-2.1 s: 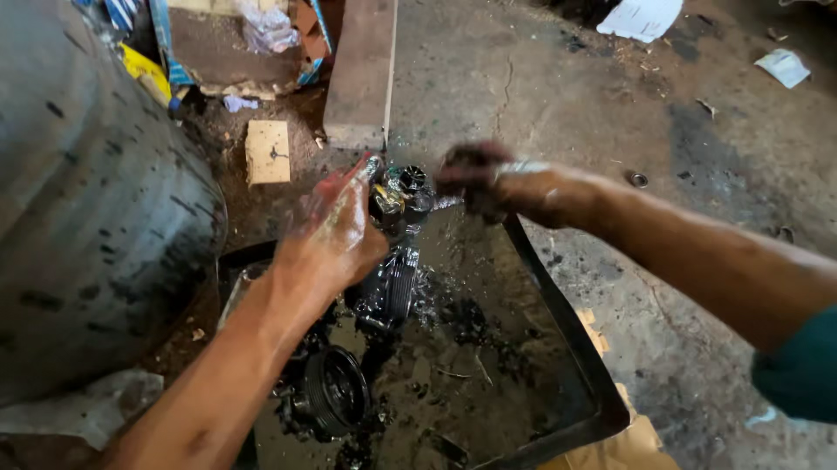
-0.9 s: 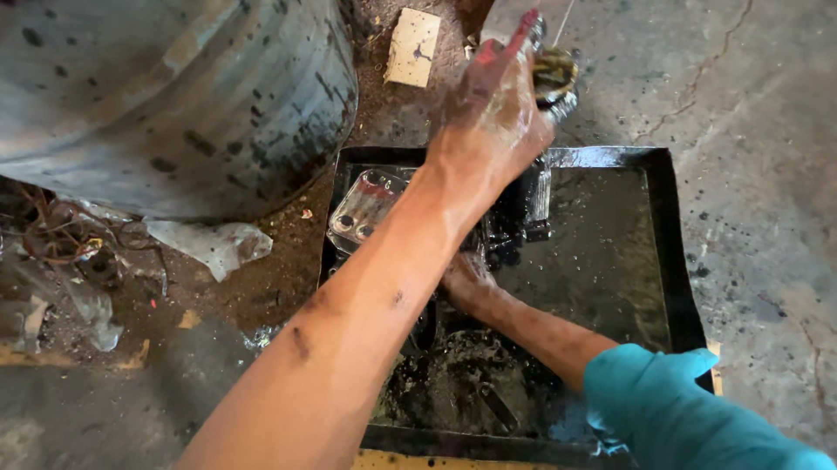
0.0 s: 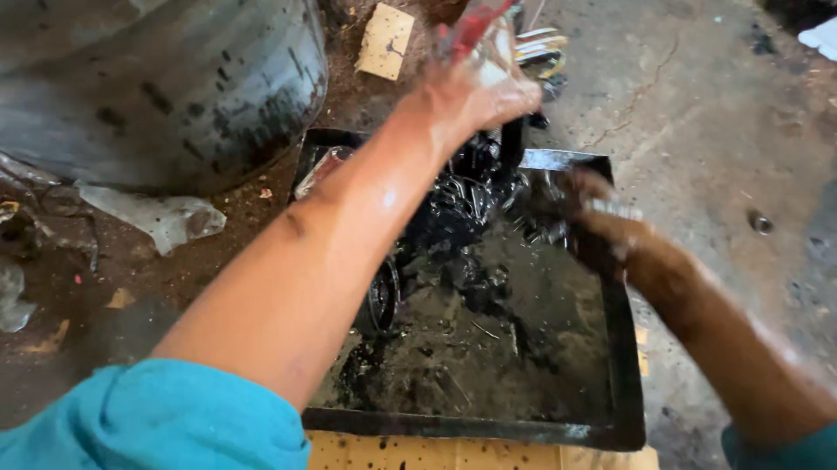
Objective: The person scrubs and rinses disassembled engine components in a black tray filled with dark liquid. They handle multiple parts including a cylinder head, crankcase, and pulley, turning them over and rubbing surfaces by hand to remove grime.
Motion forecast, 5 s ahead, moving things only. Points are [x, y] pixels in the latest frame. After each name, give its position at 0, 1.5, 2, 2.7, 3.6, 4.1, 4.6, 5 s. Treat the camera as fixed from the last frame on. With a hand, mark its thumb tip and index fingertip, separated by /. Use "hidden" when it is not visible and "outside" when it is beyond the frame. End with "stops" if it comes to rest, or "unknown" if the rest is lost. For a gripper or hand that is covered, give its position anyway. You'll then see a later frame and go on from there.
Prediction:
black engine housing with yellow-capped tube: [504, 137] [574, 170] [521, 272] [470, 282] [472, 280] [470, 273] [476, 269] [477, 238]
dark oily scrubbing rag: [562, 209] [626, 218] [629, 183] [415, 189] [470, 241] [488, 205] [498, 215] [445, 160]
left hand: [522, 88]/[507, 21] [558, 118]/[566, 124] [521, 345]/[547, 338] [440, 302]/[451, 286] [437, 274]/[425, 246] [441, 281]/[420, 237] [454, 278]/[432, 241] [466, 273]/[453, 228]
right hand: [547, 188]/[536, 175] [637, 192]/[618, 184] [620, 174]/[607, 169] [441, 197]/[428, 185] [500, 251]/[458, 229] [502, 205]/[480, 189] [513, 241]/[483, 210] [452, 177]/[432, 157]

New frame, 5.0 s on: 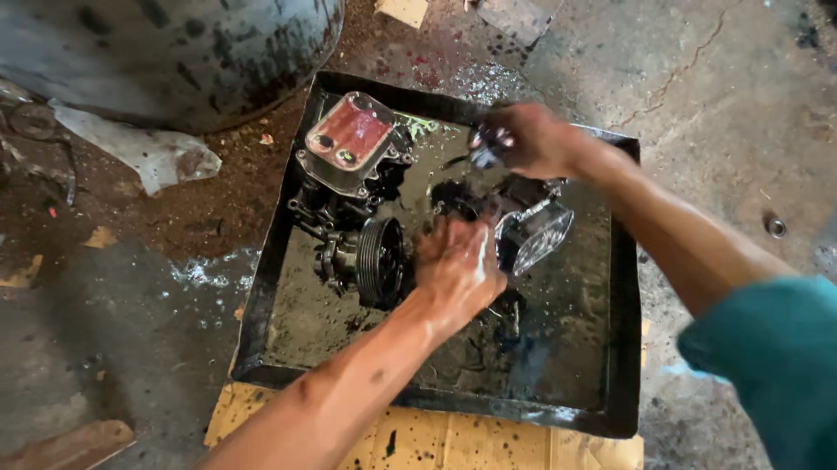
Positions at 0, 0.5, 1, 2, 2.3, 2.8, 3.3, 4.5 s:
black engine housing with yellow-capped tube: [513, 235] [491, 236] [535, 239] [519, 247] [510, 256] [514, 255] [526, 256] [539, 258]
dark oily scrubbing rag: [488, 141] [444, 154] [589, 251] [587, 184] [463, 154] [436, 192] [594, 212] [612, 182]
left hand: [496, 272]/[486, 220] [472, 281]/[470, 199] [482, 282]/[500, 206] [501, 299]/[524, 235] [497, 308]/[518, 249] [491, 322]/[510, 242] [514, 311]/[494, 224] [532, 292]/[504, 212]
right hand: [494, 162]/[473, 135] [457, 166]/[445, 149] [577, 261]/[571, 224] [569, 190]/[565, 171] [466, 153]/[461, 129] [455, 198]/[444, 179] [583, 250]/[573, 204] [587, 211]/[582, 191]

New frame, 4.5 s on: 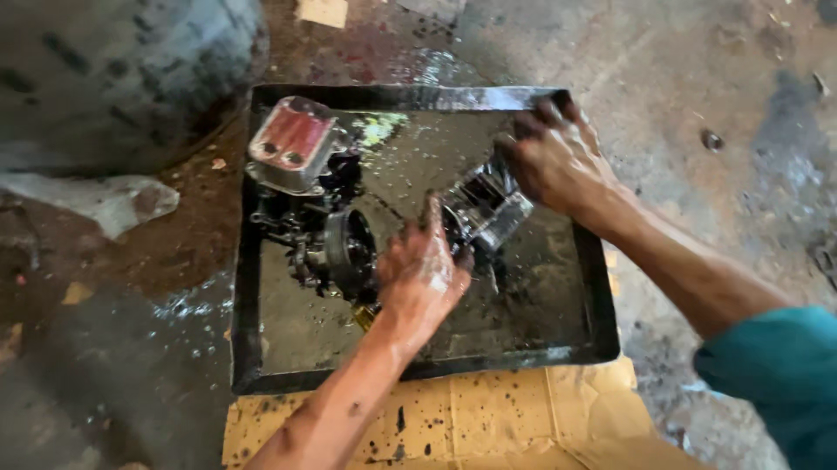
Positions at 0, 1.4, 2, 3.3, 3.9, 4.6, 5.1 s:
black engine housing with yellow-capped tube: [468, 225] [438, 180] [457, 186] [458, 193] [455, 188] [421, 221] [418, 227]
dark oily scrubbing rag: [521, 141] [476, 193] [506, 159] [484, 219] [510, 231] [458, 190] [455, 167]
left hand: [469, 257]/[428, 191] [447, 218]/[417, 174] [459, 228]/[435, 184] [452, 233]/[424, 173] [454, 201]/[427, 155] [428, 216]/[374, 176] [425, 225]/[361, 194]
right hand: [505, 172]/[498, 154] [477, 186]/[476, 144] [507, 169]/[500, 153] [483, 218]/[477, 199] [513, 218]/[520, 205] [456, 200]/[451, 170] [457, 182]/[449, 164]

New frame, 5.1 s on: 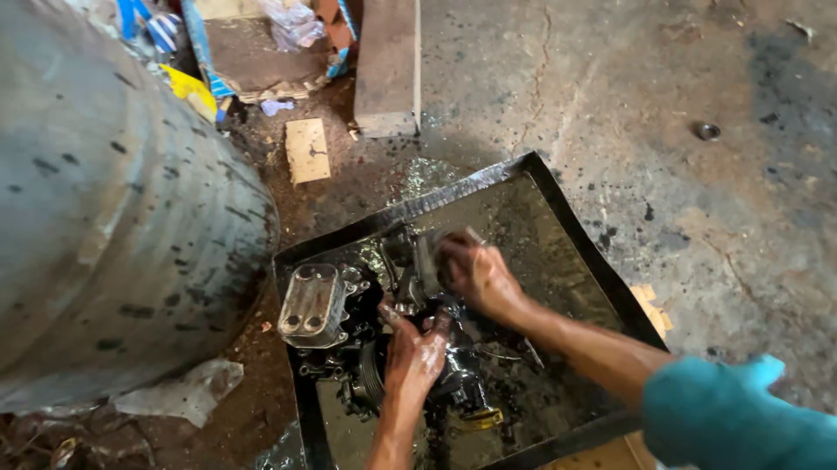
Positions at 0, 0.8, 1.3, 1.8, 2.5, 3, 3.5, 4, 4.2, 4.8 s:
black engine housing with yellow-capped tube: [442, 320] [445, 316] [445, 306] [478, 299] [503, 329] [510, 335] [499, 341] [495, 332] [509, 317] [481, 215]
dark oily scrubbing rag: [451, 258] [450, 244] [487, 255] [425, 199] [400, 285] [452, 328] [503, 318] [516, 301] [516, 261] [532, 300]
left hand: [446, 318]/[384, 307] [453, 316]/[387, 303] [461, 312]/[390, 303] [531, 341]/[517, 285] [471, 373]/[433, 342] [472, 351]/[446, 325] [445, 345]/[432, 320] [438, 356]/[421, 323] [474, 352]/[426, 322] [406, 206]/[410, 199]
right hand: [458, 271]/[445, 258] [451, 241]/[440, 229] [483, 243]/[473, 236] [431, 213]/[414, 208] [411, 290]/[376, 269] [480, 319]/[451, 307] [532, 248]/[494, 240] [514, 341]/[483, 309] [504, 271]/[495, 257] [535, 298]/[517, 299]

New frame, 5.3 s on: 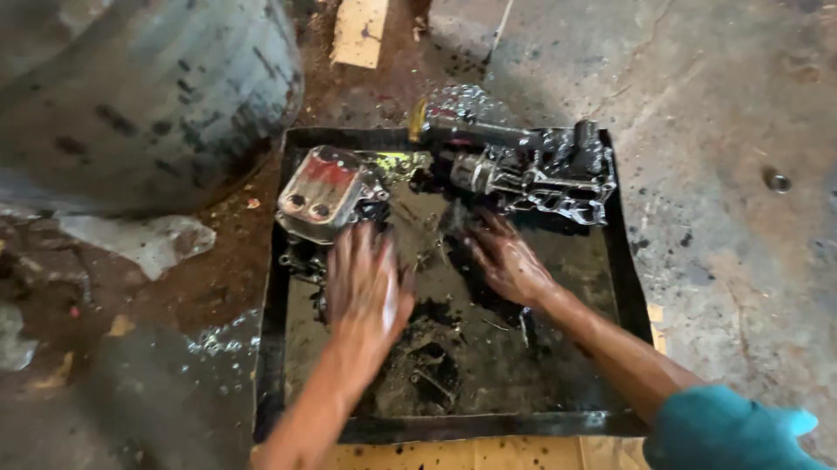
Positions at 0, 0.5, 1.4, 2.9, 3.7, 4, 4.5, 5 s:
black ribbed pulley assembly: [333, 300] [388, 315] [469, 264] [457, 262] [461, 269] [467, 278] [455, 260] [461, 263]
dark oily scrubbing rag: [468, 242] [419, 260] [485, 241] [490, 288] [505, 246] [478, 235] [461, 262] [522, 231]
left hand: [409, 275]/[388, 228] [391, 327]/[358, 294] [461, 241]/[457, 231] [439, 222]/[447, 226] [422, 233]/[435, 228] [437, 237]/[451, 237] [428, 233]/[435, 223] [449, 247]/[435, 229]
right hand: [471, 251]/[466, 224] [421, 278]/[412, 242] [470, 267]/[473, 251] [518, 306]/[477, 271] [509, 276]/[500, 233] [485, 261]/[452, 237] [473, 293]/[449, 255] [531, 244]/[505, 215]

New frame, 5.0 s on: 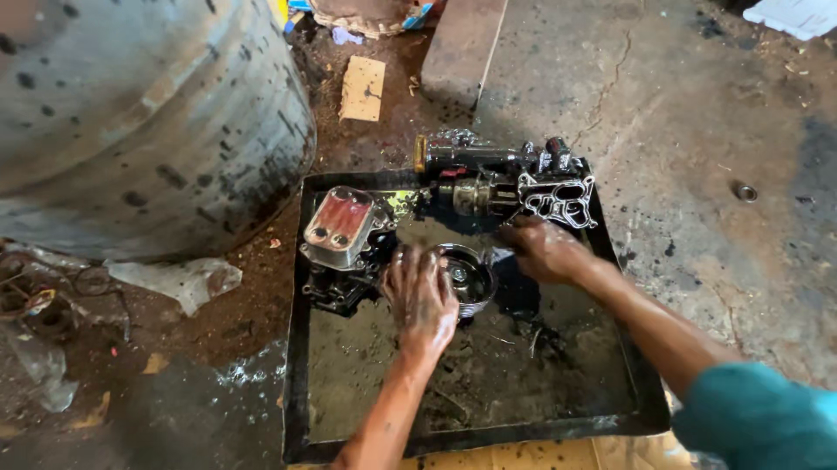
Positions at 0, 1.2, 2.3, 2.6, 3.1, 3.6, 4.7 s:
black ribbed pulley assembly: [458, 279] [418, 281] [586, 229] [581, 255] stops
engine part with red-stained metal plate: [343, 239] [343, 239] [343, 239] [349, 248] [416, 266] [424, 267] [414, 274]
dark oily scrubbing rag: [513, 248] [429, 262] [534, 329] [459, 270] [467, 284] [450, 260] [428, 236]
left hand: [446, 268]/[432, 253] [409, 276]/[410, 257] [601, 266]/[603, 244] [386, 239]/[351, 196] [436, 277]/[406, 219] [454, 292]/[412, 218] [450, 284]/[406, 230]
right hand: [523, 259]/[496, 234] [427, 284]/[427, 248] [526, 322]/[527, 294] [463, 277]/[457, 237] [468, 307]/[460, 268] [485, 288]/[453, 260] [445, 258]/[420, 225]

